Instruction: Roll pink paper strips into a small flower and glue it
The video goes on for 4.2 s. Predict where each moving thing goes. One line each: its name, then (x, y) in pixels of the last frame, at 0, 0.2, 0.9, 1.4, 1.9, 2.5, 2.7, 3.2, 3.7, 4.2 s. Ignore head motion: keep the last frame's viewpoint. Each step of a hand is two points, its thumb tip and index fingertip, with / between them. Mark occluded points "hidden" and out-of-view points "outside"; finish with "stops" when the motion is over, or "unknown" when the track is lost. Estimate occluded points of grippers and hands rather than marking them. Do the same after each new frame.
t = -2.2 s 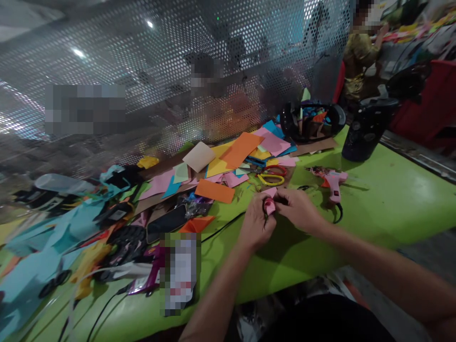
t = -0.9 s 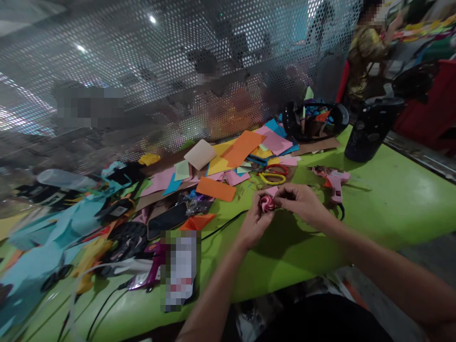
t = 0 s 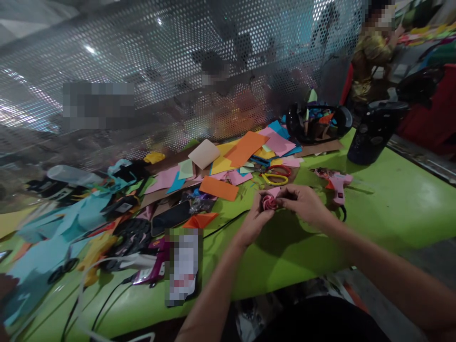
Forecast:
rolled pink paper flower: (269, 203) (270, 205) (267, 206) (262, 201) (254, 199) (254, 192) (252, 190) (256, 190) (254, 193) hidden
left hand: (273, 211)/(271, 199) (275, 214)/(273, 202) (268, 218)/(271, 206) (266, 213)/(267, 201) (264, 213)/(257, 195) (261, 200)/(256, 192) (259, 199)/(255, 197) (261, 190)/(266, 179) (263, 191)/(264, 193) (258, 192)/(261, 191)
right hand: (274, 200)/(277, 203) (272, 203)/(280, 202) (274, 205)/(279, 206) (278, 196)/(275, 194) (280, 198)/(286, 196) (281, 191)/(284, 193) (281, 190)/(279, 193) (279, 191)/(270, 190) (276, 203)/(265, 193) (274, 209)/(263, 191)

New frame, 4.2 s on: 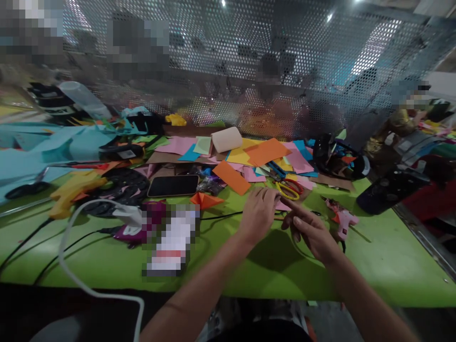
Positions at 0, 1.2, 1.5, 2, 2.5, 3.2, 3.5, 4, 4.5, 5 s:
right hand: (292, 219)/(282, 198) (295, 219)/(280, 198) (291, 222)/(280, 199) (285, 224)/(281, 198) (288, 228)/(280, 197) (291, 229)/(279, 201) (293, 229)/(278, 201) (295, 230)/(280, 200) (289, 229)/(282, 198) (291, 228)/(280, 200)

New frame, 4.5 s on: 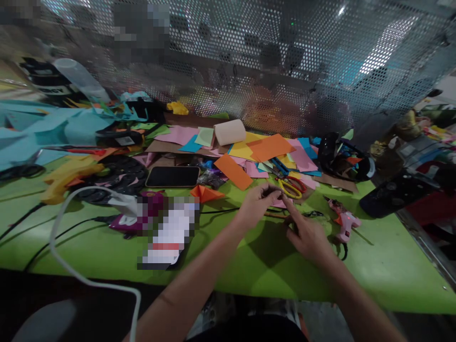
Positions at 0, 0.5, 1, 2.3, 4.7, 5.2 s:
rolled pink paper flower: (273, 192) (272, 193) (289, 204) (265, 196) (289, 200) (285, 200)
left hand: (283, 193)/(282, 193) (285, 194)/(277, 196) (295, 204)/(297, 209) (265, 199)/(256, 188) unknown
right hand: (291, 228)/(285, 196) (292, 227)/(282, 198) (296, 211)/(296, 216) (313, 205)/(310, 212) (302, 214)/(297, 208) (303, 214)/(296, 207)

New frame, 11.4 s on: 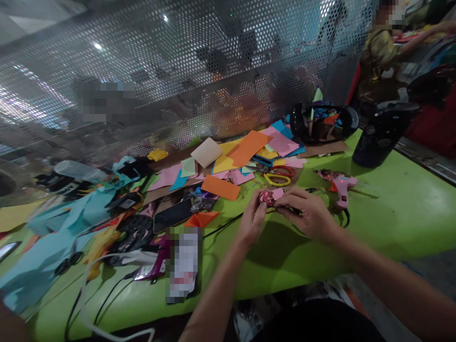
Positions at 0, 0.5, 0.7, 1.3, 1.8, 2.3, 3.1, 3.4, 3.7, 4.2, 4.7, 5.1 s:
rolled pink paper flower: (266, 198) (266, 197) (264, 197) (245, 192) (246, 193) (247, 192) (251, 195) stops
pink hot glue gun: (341, 183) (341, 183) (341, 183) (341, 184) (327, 180) (315, 189) (294, 200) (293, 200) (293, 201) stops
left hand: (266, 201)/(271, 196) (266, 201)/(271, 197) (264, 199)/(269, 197) (246, 195)/(251, 192) (247, 197)/(252, 192) (246, 195)/(253, 193) (250, 199)/(257, 192) stops
right hand: (279, 207)/(273, 207) (280, 208)/(272, 207) (279, 207)/(271, 205) (334, 195)/(349, 192) (343, 195)/(346, 177) (323, 217)/(320, 206) (300, 216)/(302, 220) (296, 215)/(298, 217) (295, 216)/(298, 217) (292, 217)/(306, 222) (295, 215)/(315, 225) (294, 218)/(315, 226)

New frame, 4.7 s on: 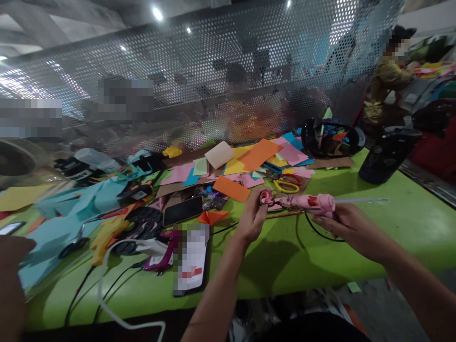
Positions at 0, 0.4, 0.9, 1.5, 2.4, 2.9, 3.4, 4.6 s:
pink hot glue gun: (312, 203) (312, 204) (314, 204) (327, 193) (330, 198) stops
right hand: (310, 217)/(327, 228) (309, 219)/(326, 230) (309, 219)/(324, 228) (322, 205)/(326, 216) (306, 202)/(303, 203) (278, 206)/(274, 205) (277, 204)/(275, 206) (278, 206)/(279, 209)

